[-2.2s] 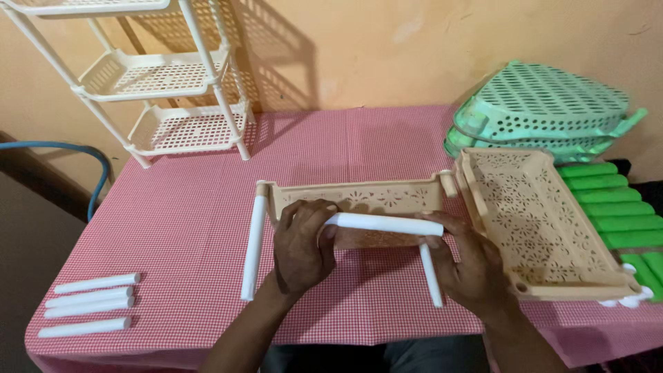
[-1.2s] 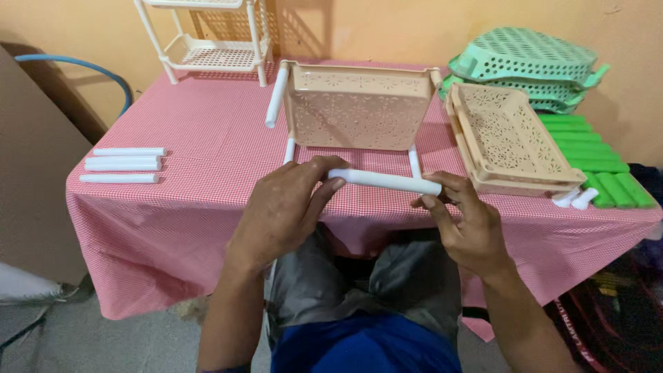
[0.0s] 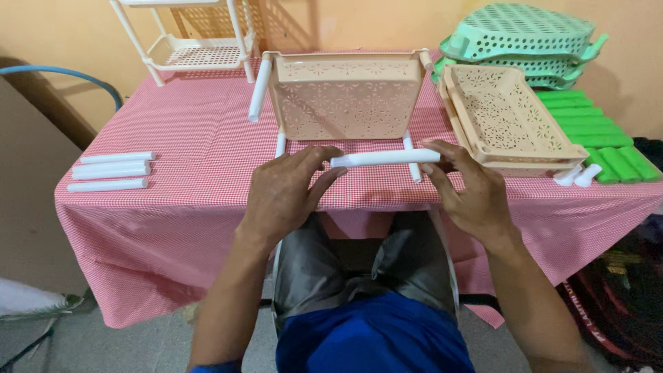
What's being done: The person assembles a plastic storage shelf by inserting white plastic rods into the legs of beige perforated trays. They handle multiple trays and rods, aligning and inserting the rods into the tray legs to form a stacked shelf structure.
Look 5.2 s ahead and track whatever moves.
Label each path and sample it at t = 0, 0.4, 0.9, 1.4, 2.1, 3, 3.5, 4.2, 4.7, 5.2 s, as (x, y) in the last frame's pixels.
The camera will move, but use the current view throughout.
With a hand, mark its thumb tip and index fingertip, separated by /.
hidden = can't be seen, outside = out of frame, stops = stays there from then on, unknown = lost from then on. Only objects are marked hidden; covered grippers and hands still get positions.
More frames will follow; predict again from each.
white plastic rod: (385, 157) (389, 157) (388, 156) (388, 157) (376, 161) (382, 185) (386, 162) (387, 157) (381, 156) (370, 167)
left hand: (341, 172)/(332, 154) (342, 171)/(335, 150) (344, 171)/(337, 149) (344, 170)/(337, 148) (342, 165)/(336, 143) (373, 200)/(387, 167) (343, 174)/(337, 148) (336, 167)/(334, 140) (334, 164)/(334, 138) (346, 176)/(345, 148)
right hand: (424, 169)/(429, 141) (426, 168)/(434, 144) (426, 171)/(433, 147) (426, 170)/(434, 146) (408, 182)/(414, 162) (408, 194)/(418, 178) (436, 173)/(448, 159) (438, 169)/(449, 153) (429, 171)/(440, 154) (401, 189)/(407, 176)

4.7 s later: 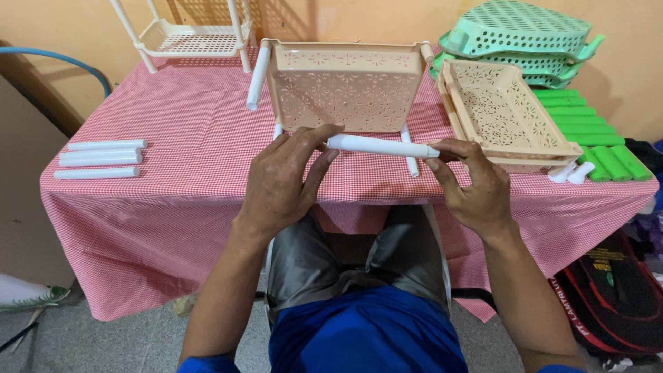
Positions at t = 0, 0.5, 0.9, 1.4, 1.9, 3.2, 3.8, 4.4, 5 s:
white plastic rod: (382, 146) (370, 157) (398, 183) (431, 183) (397, 163) (386, 160) (383, 162) (389, 168) (262, 166)
left hand: (335, 153)/(335, 126) (347, 165)/(347, 136) (377, 212)/(390, 167) (377, 202)/(386, 175) (356, 177)/(357, 154) (349, 169)/(344, 149) (359, 173)/(345, 149) (362, 174)/(334, 168) (239, 172)/(224, 153)
right hand: (429, 163)/(441, 146) (401, 181)/(408, 167) (390, 203)/(405, 186) (405, 197)/(409, 174) (438, 173)/(445, 155) (431, 172)/(439, 153) (424, 175)/(431, 154) (431, 180)/(436, 160) (312, 184)/(310, 166)

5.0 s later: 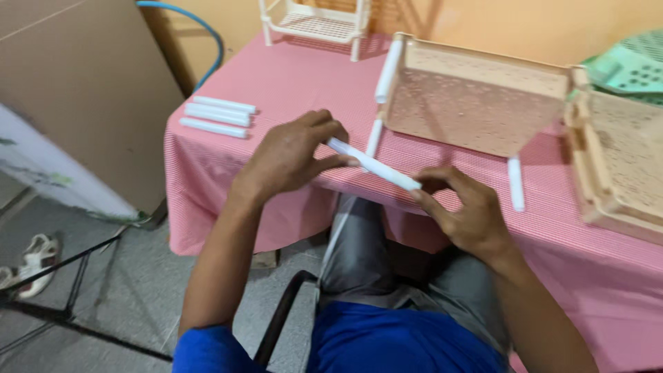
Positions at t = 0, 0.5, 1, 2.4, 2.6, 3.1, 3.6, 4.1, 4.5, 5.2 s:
white plastic rod: (373, 165) (278, 144) stops
left hand: (352, 165)/(342, 143) (252, 146)/(260, 132) (252, 150)/(257, 141) (258, 153)/(267, 141) (258, 153)/(267, 140) (256, 153)/(263, 143) (258, 154)/(265, 141) (263, 160)/(268, 127) (292, 147)/(279, 69) (369, 87)/(397, 33)
right hand: (416, 195)/(419, 177) (311, 161)/(310, 148) (308, 167)/(310, 156) (304, 167)/(305, 150) (303, 167)/(304, 148) (305, 165)/(304, 151) (302, 169)/(304, 149) (302, 168)/(307, 137) (290, 155)/(287, 108) (359, 116)/(375, 73)

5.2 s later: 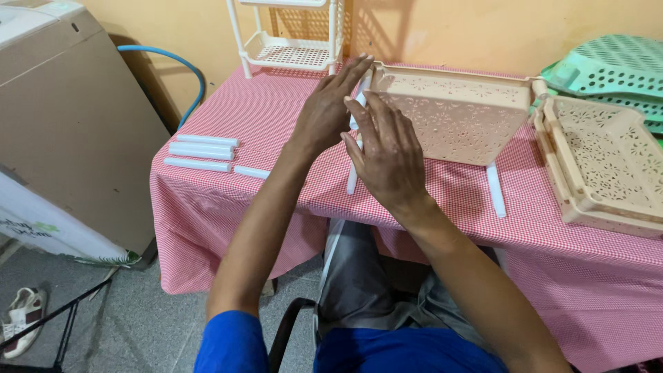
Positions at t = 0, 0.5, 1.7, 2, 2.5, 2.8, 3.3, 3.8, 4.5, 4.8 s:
white plastic rod: (362, 96) (361, 97) (406, 105) (498, 148) (501, 190) (505, 191) (498, 190) stops
left hand: (350, 108)/(369, 57) (368, 93)/(375, 67) (376, 96)/(374, 69) (441, 153)/(448, 126) (435, 189)/(443, 166) (434, 193)/(442, 170) (433, 185)/(432, 165) (440, 190)/(435, 167) (436, 192)/(427, 176) (439, 194)/(437, 162)
right hand: (342, 138)/(351, 97) (352, 126)/(348, 99) (421, 134)/(431, 104) (524, 169)/(544, 142) (553, 215)/(565, 195) (558, 213)/(570, 191) (544, 218)/(553, 195) (553, 210)/(556, 192) (542, 214)/(552, 193) (544, 213)/(552, 194)

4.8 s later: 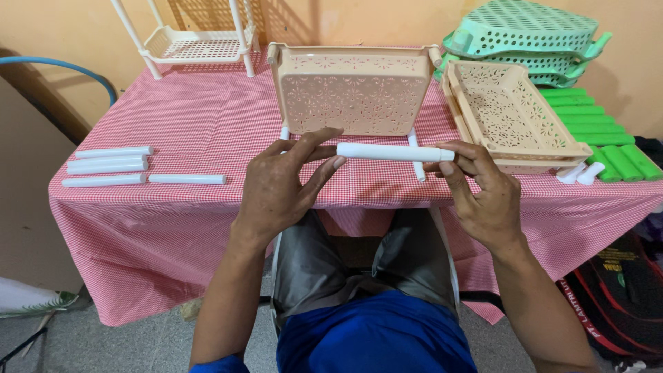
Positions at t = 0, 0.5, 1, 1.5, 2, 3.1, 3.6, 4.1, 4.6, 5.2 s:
left hand: (343, 163)/(335, 132) (343, 165)/(334, 145) (344, 168)/(336, 143) stops

